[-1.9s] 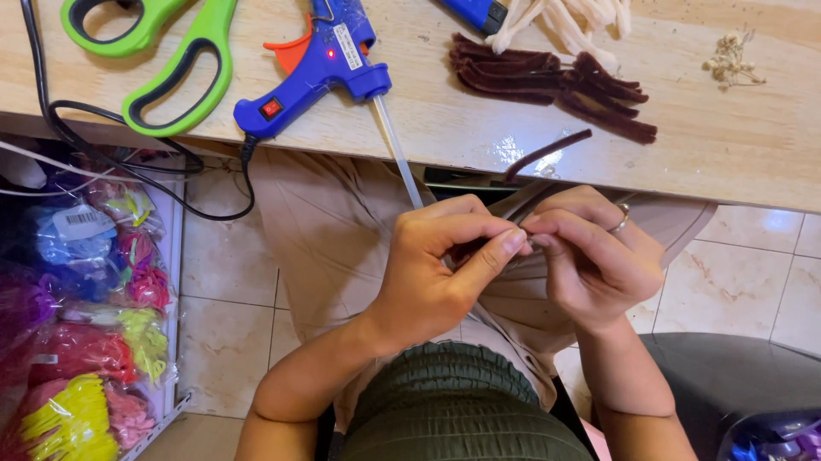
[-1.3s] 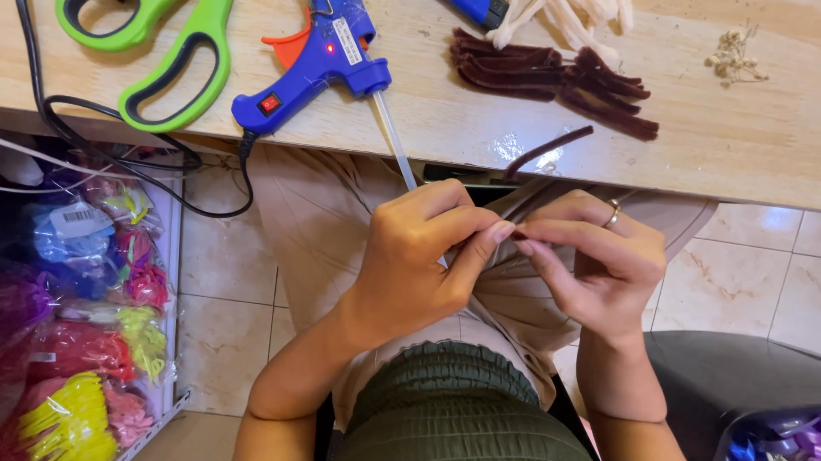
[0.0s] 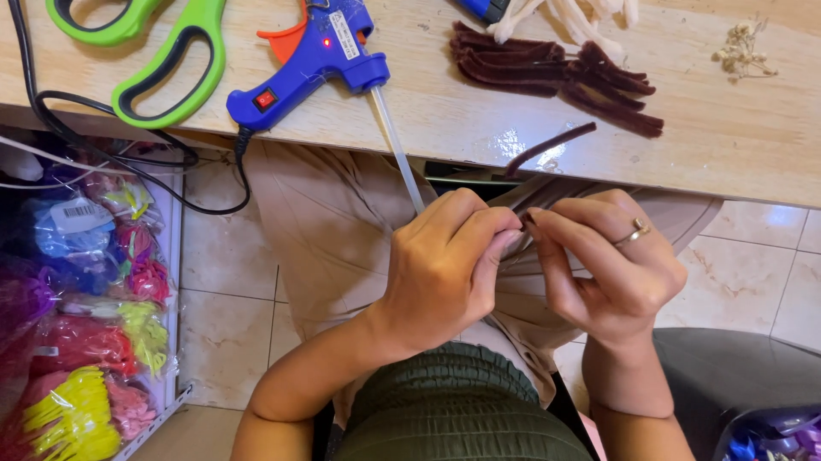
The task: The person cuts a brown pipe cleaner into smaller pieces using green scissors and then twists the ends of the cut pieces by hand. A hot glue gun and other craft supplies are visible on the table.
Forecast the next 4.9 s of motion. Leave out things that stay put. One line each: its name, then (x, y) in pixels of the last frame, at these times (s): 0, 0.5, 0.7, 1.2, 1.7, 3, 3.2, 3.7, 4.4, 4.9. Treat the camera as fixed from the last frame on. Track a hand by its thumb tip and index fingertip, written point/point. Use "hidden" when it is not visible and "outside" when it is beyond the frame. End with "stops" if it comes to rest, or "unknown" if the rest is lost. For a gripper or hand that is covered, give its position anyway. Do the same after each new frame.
short brown pipe cleaner piece: (525, 220) (526, 229) (520, 223) (522, 219) (528, 236) (510, 250) (509, 270) (512, 258) (522, 227) (518, 265)
left hand: (509, 224)/(512, 228) (510, 230)/(512, 236) (503, 221)/(508, 232) (520, 208)/(515, 205) (515, 222)/(520, 225) (501, 247)/(503, 249) (501, 261)/(496, 267) (509, 254)/(513, 263) (506, 253)/(509, 254) (502, 262)/(498, 279)
right hand: (544, 212)/(538, 217) (533, 222)/(538, 230) (526, 215)/(526, 221) (521, 221)/(519, 219) (532, 236)/(524, 236) (511, 260)/(517, 245) (520, 280)/(510, 260) (516, 264)/(520, 254) (530, 221)/(529, 218) (528, 263)/(514, 254)

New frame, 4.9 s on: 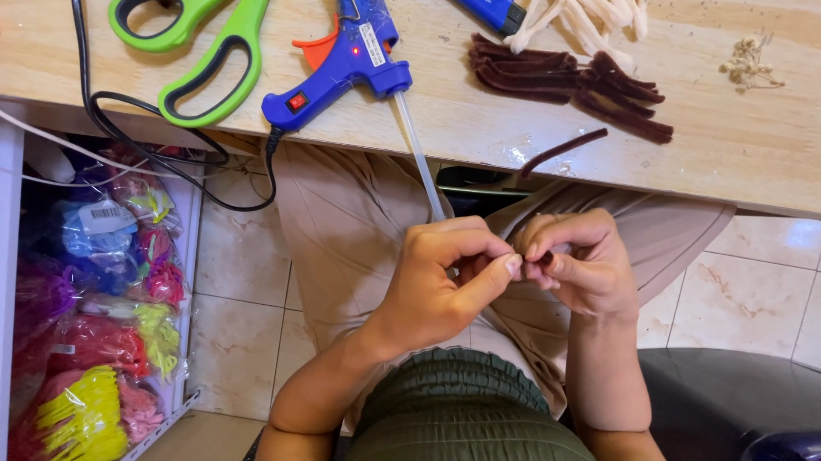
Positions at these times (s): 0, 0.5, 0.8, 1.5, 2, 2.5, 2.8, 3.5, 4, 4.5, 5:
short brown pipe cleaner piece: (532, 262) (522, 246) (524, 225) (527, 234) (534, 239) (530, 235) (534, 237) (531, 237) (533, 258) (539, 238) (532, 227)
left hand: (517, 257)/(514, 273) (513, 233)/(512, 252) (506, 226)/(507, 248) (514, 230)/(509, 256) (525, 238)/(520, 248) (520, 243)/(522, 241) (524, 243)/(522, 235) (514, 240)/(520, 240) (522, 256)/(521, 251) (528, 245)/(525, 237) (529, 241)/(524, 236)
right hand: (542, 262)/(527, 255) (517, 246)/(523, 251) (522, 228)/(537, 215) (526, 237)/(536, 240) (537, 237)/(532, 228) (532, 238)/(543, 229) (542, 236)/(540, 229) (536, 240)/(547, 226) (541, 254)/(537, 240) (548, 245)/(552, 224) (539, 245)/(547, 223)

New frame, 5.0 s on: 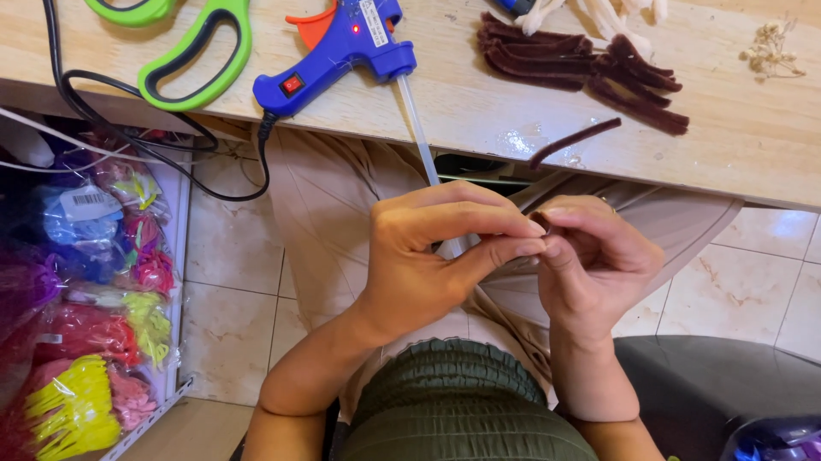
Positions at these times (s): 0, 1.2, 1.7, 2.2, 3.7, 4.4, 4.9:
short brown pipe cleaner piece: (541, 224) (548, 241) (549, 241) (550, 243) (507, 82) stops
short brown pipe cleaner piece: (573, 137) (573, 137) (573, 137) (573, 137) (560, 136) (555, 213) (544, 211)
left hand: (540, 240)/(535, 235) (528, 245)/(538, 229) (535, 250)/(542, 236) (551, 250)/(540, 235) (554, 132)/(552, 116) (528, 195)/(538, 197) (525, 213)/(528, 218)
right hand: (547, 242)/(555, 218) (550, 246)/(548, 230) (555, 250)/(552, 228) (557, 244)/(555, 234) (584, 125)/(579, 136) (561, 239)/(557, 227) (547, 229)/(550, 209)

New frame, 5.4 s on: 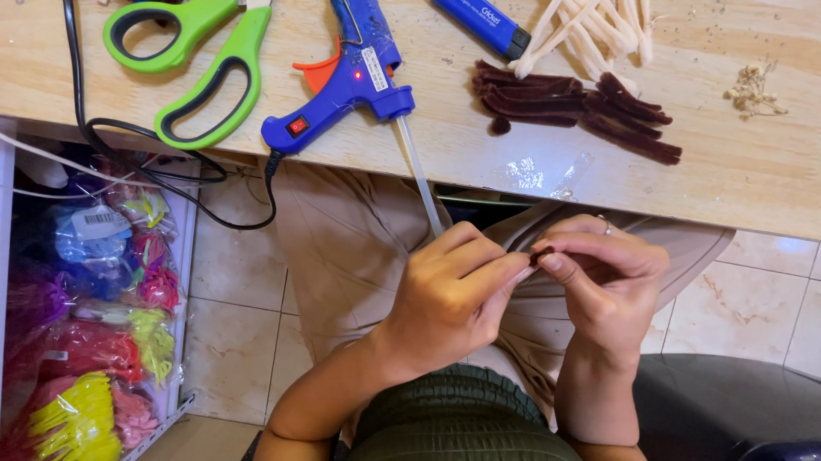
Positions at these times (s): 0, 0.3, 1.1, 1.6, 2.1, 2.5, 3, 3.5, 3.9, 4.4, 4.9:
short brown pipe cleaner piece: (539, 256) (543, 259) (532, 227) (524, 251) (525, 243) (525, 255) (541, 254) (543, 240) (554, 268) (548, 260) (548, 248)
left hand: (523, 259)/(527, 263) (529, 265)/(525, 278) (516, 237)/(517, 244) (515, 253)/(515, 264) (521, 253)/(511, 250) (513, 261)/(508, 250) (528, 251)/(519, 249) (526, 255)/(528, 251) (553, 248)/(555, 249) (543, 247)/(543, 249) (539, 259)/(540, 254)
right hand: (538, 257)/(546, 248) (544, 257)/(549, 253) (532, 233)/(541, 224) (532, 244)/(532, 237) (535, 240)/(533, 234) (537, 252)/(533, 256) (555, 259)/(547, 255) (559, 229)/(561, 234) (569, 243)/(562, 255) (555, 261)/(562, 254) (560, 251)/(568, 246)

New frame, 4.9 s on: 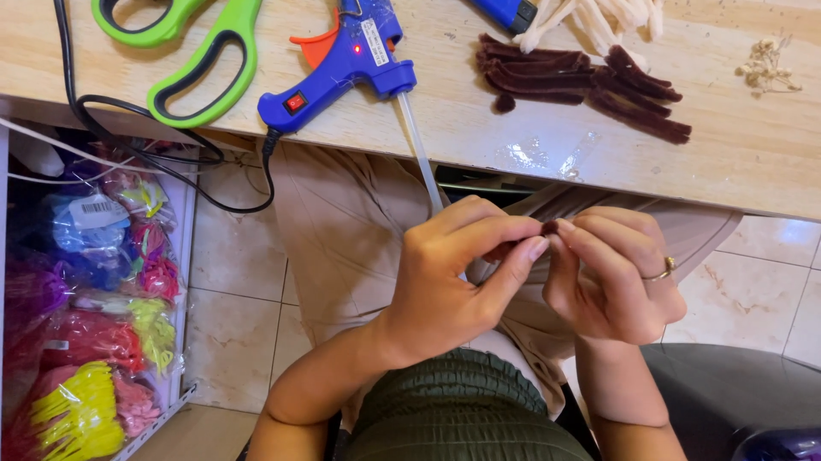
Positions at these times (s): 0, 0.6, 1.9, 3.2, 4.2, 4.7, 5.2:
short brown pipe cleaner piece: (549, 228) (555, 261) (534, 236) (526, 201) (552, 251) (540, 218) (549, 222)
left hand: (540, 241)/(541, 235) (548, 260)/(548, 256) (522, 232)/(522, 230) (515, 208)/(515, 202) (548, 258)/(557, 224) (532, 219)/(529, 215) (533, 228)/(541, 222)
right hand: (561, 233)/(569, 228) (554, 268)/(558, 242) (545, 234)/(544, 218) (530, 204)/(534, 200) (567, 250)/(549, 256) (553, 217)/(556, 205) (554, 217)/(544, 215)

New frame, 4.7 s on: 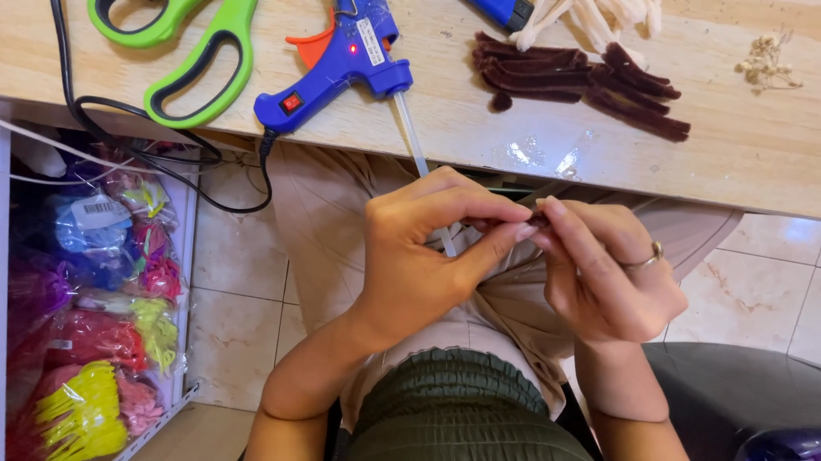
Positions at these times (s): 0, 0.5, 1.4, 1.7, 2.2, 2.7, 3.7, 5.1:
short brown pipe cleaner piece: (538, 219) (546, 223) (542, 228) (544, 238) (525, 222) (536, 230) (543, 229) (537, 236)
left hand: (530, 220)/(526, 216) (531, 229)/(538, 222) (529, 219)/(533, 222) (540, 234)/(548, 234) (519, 223)/(527, 214) (530, 239)/(538, 218) (534, 237)/(545, 208) (523, 242)/(538, 223)
right hand: (551, 218)/(554, 206) (553, 218)/(542, 216) (547, 236)/(533, 224) (558, 233)/(543, 263) (532, 234)/(554, 212) (551, 231)/(560, 224) (555, 224)/(544, 221) (544, 236)/(537, 228)

